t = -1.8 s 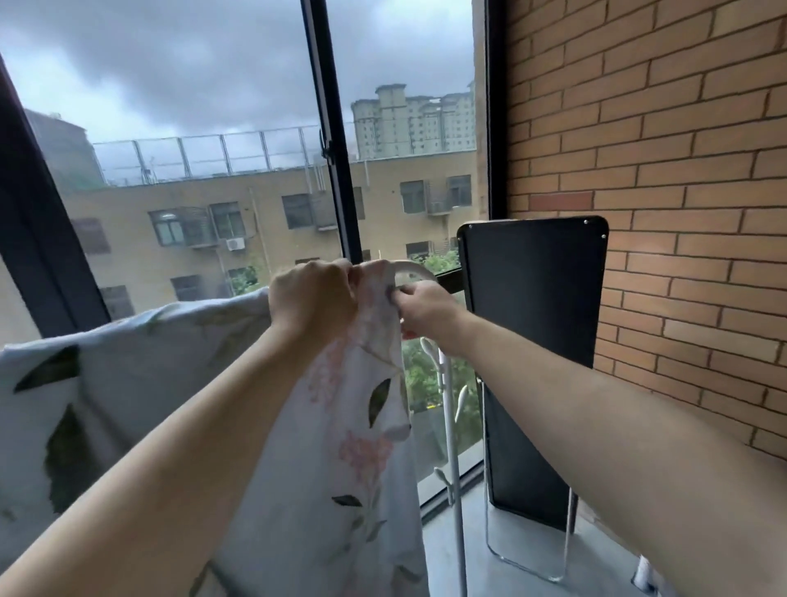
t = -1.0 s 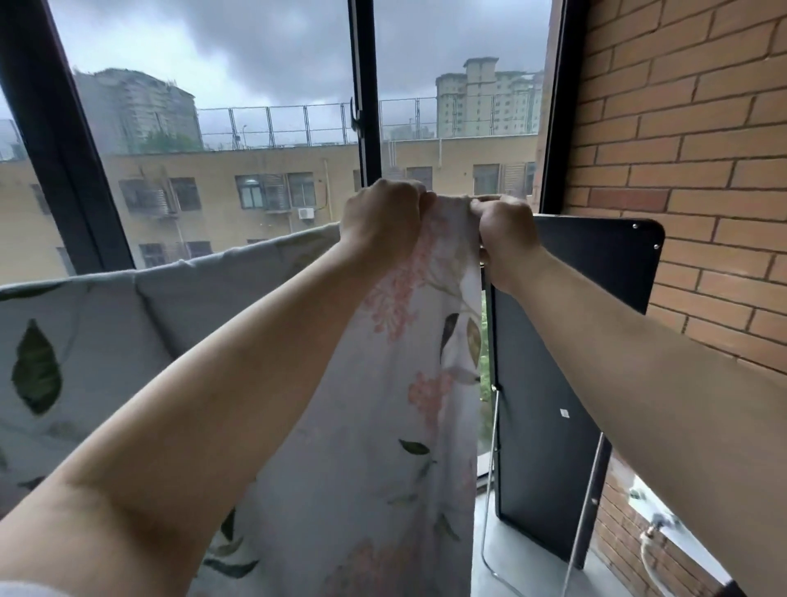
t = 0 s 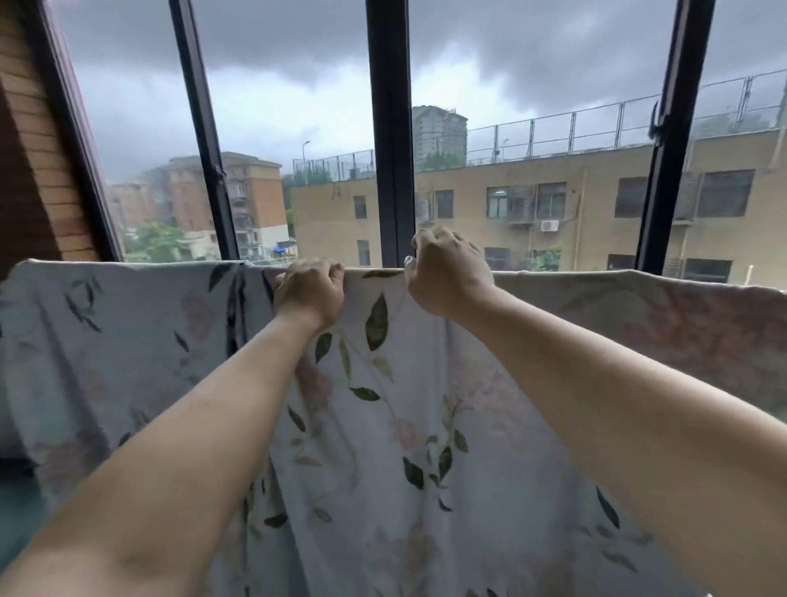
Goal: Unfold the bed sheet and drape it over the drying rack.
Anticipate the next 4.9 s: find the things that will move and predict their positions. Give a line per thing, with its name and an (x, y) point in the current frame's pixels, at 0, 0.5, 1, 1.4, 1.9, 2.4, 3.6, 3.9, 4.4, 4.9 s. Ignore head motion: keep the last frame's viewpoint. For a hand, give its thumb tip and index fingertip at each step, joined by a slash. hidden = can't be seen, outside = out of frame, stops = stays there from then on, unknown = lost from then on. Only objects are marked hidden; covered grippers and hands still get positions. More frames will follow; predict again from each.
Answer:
floral bed sheet: (393, 425) (250, 398) (223, 391) (232, 391) (251, 389) (233, 386) (266, 419) (350, 408) (507, 451) (569, 487)
left hand: (334, 263)/(333, 276) (210, 250)/(214, 254) (183, 251)/(186, 275) (165, 252)/(167, 278) (136, 252)/(139, 269) (213, 259)/(222, 280) (251, 340)/(237, 310) (351, 583)/(364, 553) outside outside
right hand: (413, 257)/(417, 248) (277, 253)/(282, 261) (250, 261)/(247, 271) (260, 253)/(290, 281) (346, 257)/(368, 284) (261, 259)/(293, 280) (292, 320)/(320, 287) (403, 547)/(422, 517) outside outside

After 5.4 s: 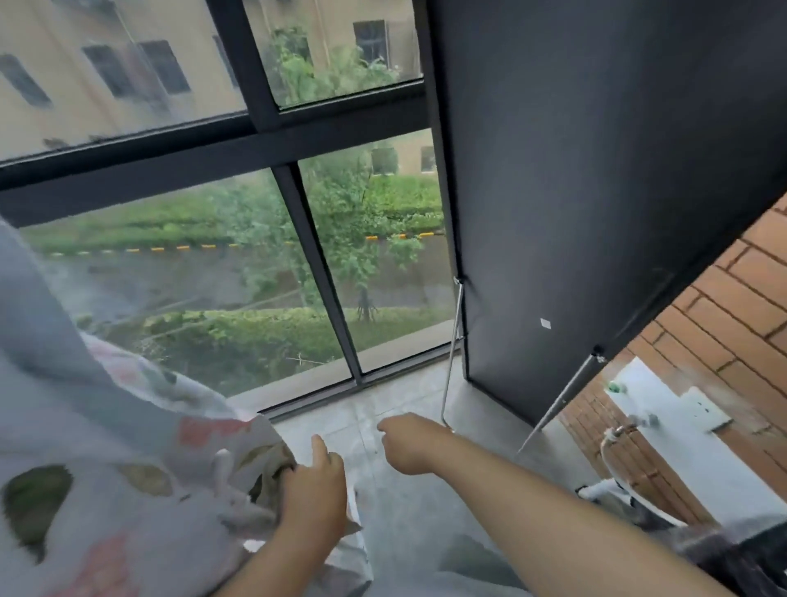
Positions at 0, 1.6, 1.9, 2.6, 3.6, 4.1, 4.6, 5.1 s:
floral bed sheet: (123, 468) outside outside outside outside outside outside outside
left hand: (323, 508)/(321, 473) (284, 462)/(289, 483) unknown
right hand: (395, 437)/(384, 431) (235, 467)/(233, 453) (227, 475)/(243, 478) (246, 529)/(277, 522) (192, 553)/(222, 563) (259, 532)/(271, 525) (287, 503)/(296, 504) (243, 489)/(247, 499)

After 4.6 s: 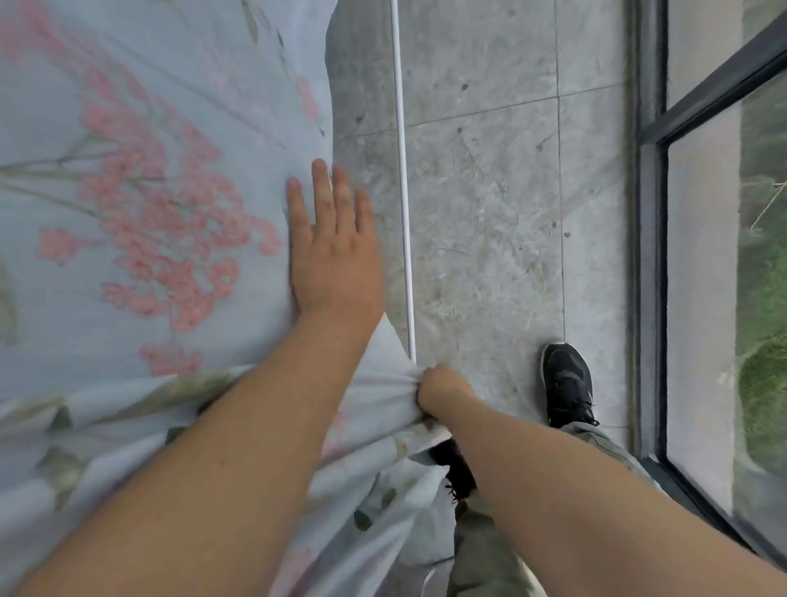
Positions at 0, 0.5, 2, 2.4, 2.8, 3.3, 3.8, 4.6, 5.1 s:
floral bed sheet: (172, 271) (139, 167) outside outside outside hidden outside stops
left hand: (360, 252)/(353, 187) (292, 258)/(293, 251) outside outside outside outside outside unknown
right hand: (425, 388)/(426, 391) (451, 351)/(443, 338) outside outside outside outside unknown

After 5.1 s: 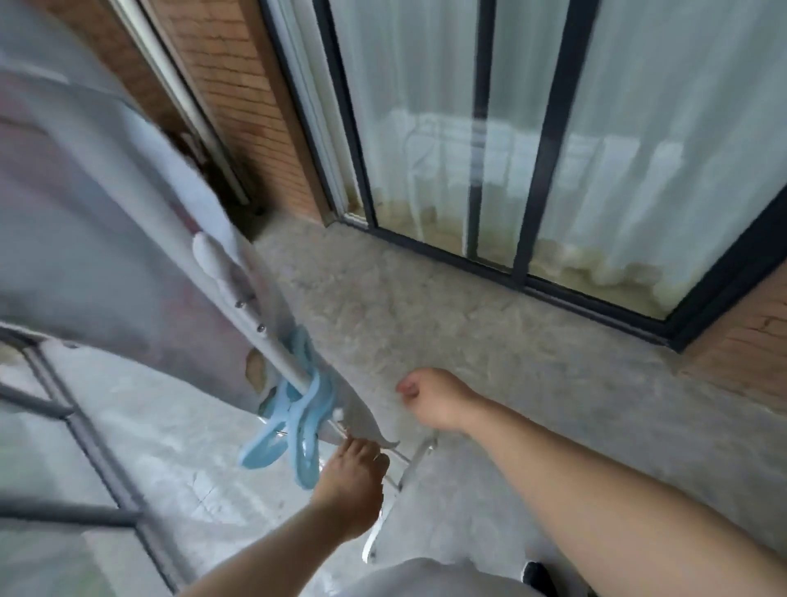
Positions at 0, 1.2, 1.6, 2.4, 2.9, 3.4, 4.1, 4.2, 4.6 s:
floral bed sheet: (111, 246) (67, 169) (52, 163) (181, 171) (287, 206) (203, 216) (131, 154) (127, 148) (140, 179)
left hand: (373, 489)/(379, 472) (100, 367)/(130, 369) (67, 406)/(114, 462) unknown
right hand: (407, 396)/(397, 390) (305, 210)/(301, 212) (312, 236)/(334, 238) (438, 45)/(456, 159) outside/(783, 60) (438, 333)/(470, 235) unknown

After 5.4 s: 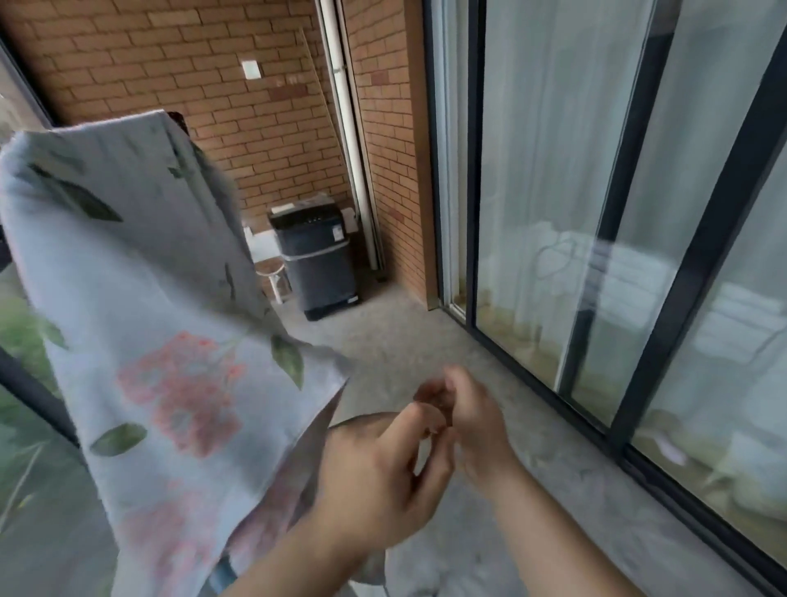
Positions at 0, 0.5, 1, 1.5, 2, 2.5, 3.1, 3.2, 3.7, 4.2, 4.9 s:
floral bed sheet: (160, 320) (160, 320) (160, 320) (160, 320) (160, 320) (71, 244) (136, 280) (133, 276) (137, 260) (139, 262) (135, 277)
left hand: (446, 433)/(440, 435) (464, 285)/(463, 289) (381, 212)/(382, 216) (320, 174)/(323, 176) (248, 147)/(250, 149) (183, 106)/(180, 108) (168, 107)/(163, 114) (165, 106)/(163, 113) (163, 97)/(160, 104) (166, 105)/(161, 112) (165, 97)/(162, 101)
right hand: (443, 378)/(418, 406) (489, 279)/(489, 300) (422, 205)/(420, 213) (338, 184)/(338, 189) (261, 159)/(261, 163) (202, 149)/(206, 159) (177, 121)/(180, 117) (176, 114)/(179, 110) (175, 99)/(180, 97) (181, 116)/(179, 108) (170, 110)/(163, 115)

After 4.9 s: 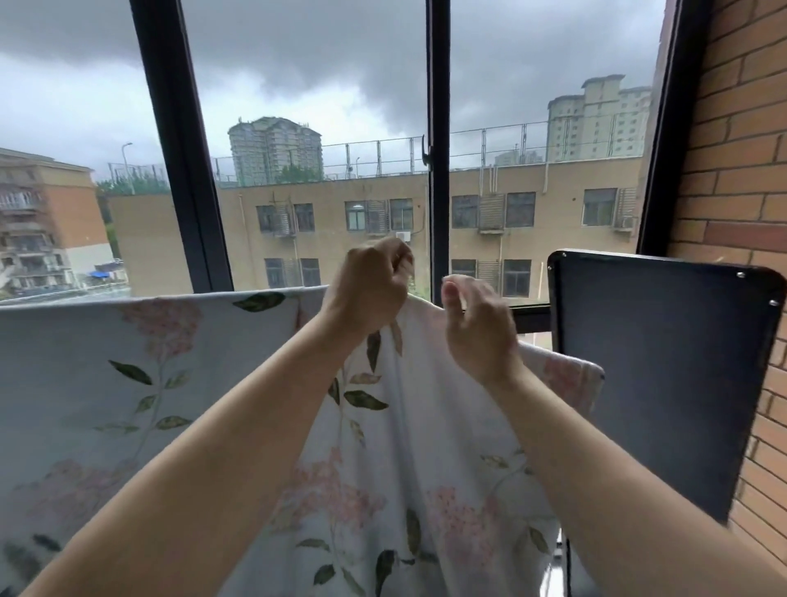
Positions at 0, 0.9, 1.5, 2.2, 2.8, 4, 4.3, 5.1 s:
floral bed sheet: (326, 449) (288, 451) (257, 465) (252, 463) (371, 474) (483, 453) (504, 448) (490, 464)
left hand: (405, 255)/(408, 261) (273, 253)/(264, 286) (331, 269)/(314, 300) (202, 269)/(190, 302) (506, 342)/(471, 331) (627, 289)/(604, 280) (642, 278)/(622, 272) (630, 324)/(627, 290)
right hand: (453, 284)/(449, 289) (470, 254)/(481, 290) (460, 307)/(497, 335) (461, 311)/(496, 338) (545, 386)/(568, 389) (699, 300)/(703, 319) (707, 302)/(692, 305) (705, 304)/(690, 304)

